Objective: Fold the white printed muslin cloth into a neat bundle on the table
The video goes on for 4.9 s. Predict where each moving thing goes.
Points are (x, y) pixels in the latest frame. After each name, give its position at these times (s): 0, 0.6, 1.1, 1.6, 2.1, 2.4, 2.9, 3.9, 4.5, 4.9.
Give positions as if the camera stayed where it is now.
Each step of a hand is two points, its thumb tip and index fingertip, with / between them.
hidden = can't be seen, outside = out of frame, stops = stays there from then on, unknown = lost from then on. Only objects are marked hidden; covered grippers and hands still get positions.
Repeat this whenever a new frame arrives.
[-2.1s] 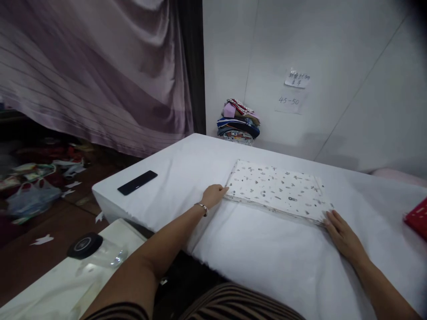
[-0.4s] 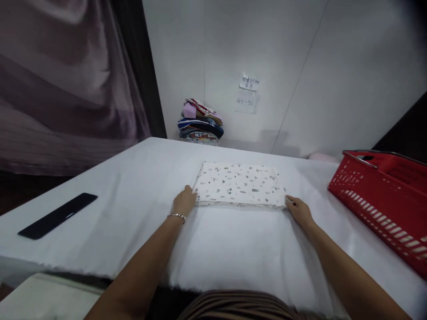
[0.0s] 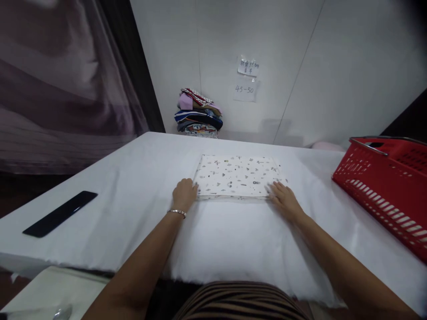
white printed muslin cloth: (241, 177) (240, 176) (240, 177) (238, 177) (239, 178) (238, 181) (238, 180) (231, 181) (236, 179) (238, 178)
left hand: (197, 185)/(194, 185) (198, 178)/(194, 177) (197, 177)/(194, 178) (199, 174)/(198, 171) (208, 162)/(205, 161) (205, 160)/(200, 162) (204, 160)/(200, 161) (204, 158)/(200, 161) (202, 163)/(198, 166) (201, 165)/(197, 166)
right hand: (272, 195)/(269, 186) (253, 191)/(252, 181) (242, 185)/(243, 177) (257, 177)/(258, 170) (237, 169)/(239, 162) (234, 166)/(235, 162) (233, 167)/(234, 162) (252, 163)/(256, 158) (264, 174)/(267, 169) (266, 176)/(267, 171)

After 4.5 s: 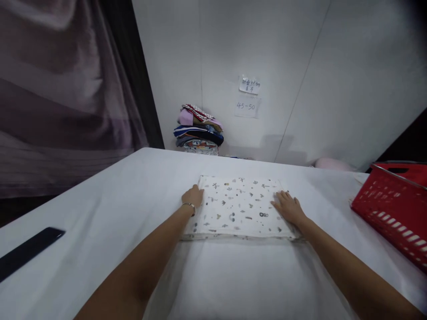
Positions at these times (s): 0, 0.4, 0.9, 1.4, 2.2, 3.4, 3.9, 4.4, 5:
white printed muslin cloth: (240, 208) (244, 206) (247, 208) (248, 208) (244, 208) (250, 211) (242, 208) stops
left hand: (201, 189)/(197, 190) (200, 190)/(196, 191) (198, 195)/(195, 196) (198, 191)/(197, 192) (201, 213)/(203, 207) (212, 233)/(214, 234) (220, 242)/(225, 229) stops
right hand: (273, 202)/(276, 194) (276, 205)/(276, 197) (271, 216)/(270, 206) (273, 218)/(272, 207) (292, 224)/(287, 214) (246, 236)/(240, 233) (250, 238)/(245, 232) (304, 215)/(298, 215) (289, 198)/(289, 201)

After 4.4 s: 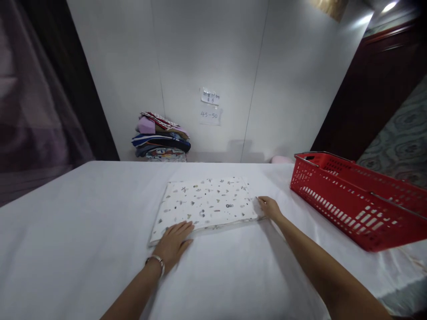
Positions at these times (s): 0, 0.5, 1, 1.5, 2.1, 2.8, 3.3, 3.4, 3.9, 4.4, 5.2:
white printed muslin cloth: (207, 205) (208, 206) (210, 205) (209, 208) (211, 208) (215, 205) (216, 209) (217, 209) (215, 209) stops
left hand: (191, 239)/(195, 226) (188, 239)/(194, 227) (178, 227)/(182, 219) (167, 224)/(167, 215) (168, 222)/(168, 214) (154, 218)/(155, 215) (149, 251)/(151, 251) (149, 251)/(152, 250) (149, 251)/(152, 250) (151, 245)/(154, 246) (149, 245)/(154, 246)
right hand: (259, 200)/(256, 201) (249, 190)/(250, 193) (246, 182)/(246, 184) (244, 177)/(245, 181) (242, 177)/(243, 180) (218, 197)/(216, 193) (170, 240)/(166, 241) (165, 245)/(162, 243) (160, 243)/(158, 243) (165, 236)/(158, 240) (157, 243)/(155, 247)

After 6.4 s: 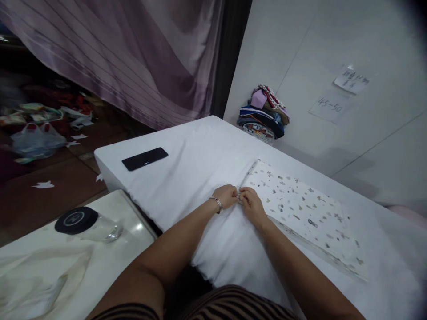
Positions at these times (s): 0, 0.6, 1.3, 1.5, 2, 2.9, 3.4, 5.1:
white printed muslin cloth: (302, 212) (302, 213) (302, 212) (301, 212) (301, 211) (297, 204) (298, 206) (290, 203)
left hand: (239, 199)/(236, 198) (236, 197)/(237, 197) (236, 197)/(235, 200) (235, 198)/(235, 200) (235, 199)/(234, 202) (236, 195)/(232, 200) (239, 198)/(246, 200) (251, 174)/(245, 173)
right hand: (242, 197)/(239, 200) (240, 201)/(239, 199) (243, 196)/(240, 200) (240, 199)/(239, 199) (240, 197)/(237, 198) (313, 245)/(307, 232) (350, 271)/(343, 253) (346, 233)/(346, 239)

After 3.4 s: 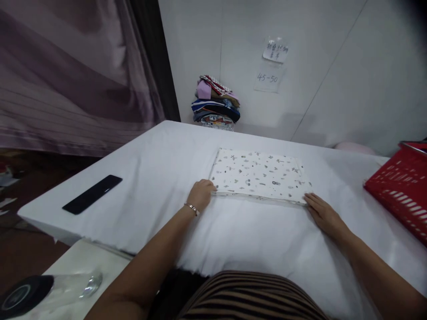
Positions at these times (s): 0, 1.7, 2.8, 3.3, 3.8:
white printed muslin cloth: (260, 176) (256, 176) (249, 182) stops
left hand: (208, 192)/(216, 191) (215, 165)/(210, 166) unknown
right hand: (309, 208)/(303, 197) (302, 181)/(305, 185) (297, 162)/(300, 162) (297, 159)/(295, 162) (299, 158)/(299, 162)

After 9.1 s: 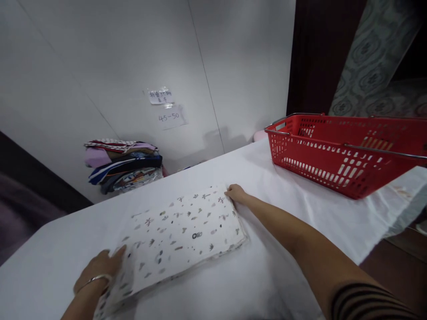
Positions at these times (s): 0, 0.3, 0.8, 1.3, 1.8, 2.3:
left hand: (124, 244)/(116, 251) (207, 219)/(203, 216) (249, 243)/(240, 232) (251, 244)/(244, 230) (253, 253)/(247, 233) (248, 255)/(245, 237)
right hand: (226, 194)/(228, 195) (226, 190)/(229, 195) (223, 187)/(227, 189) (225, 188)/(227, 187) (233, 210)/(238, 212) (236, 211)/(239, 215)

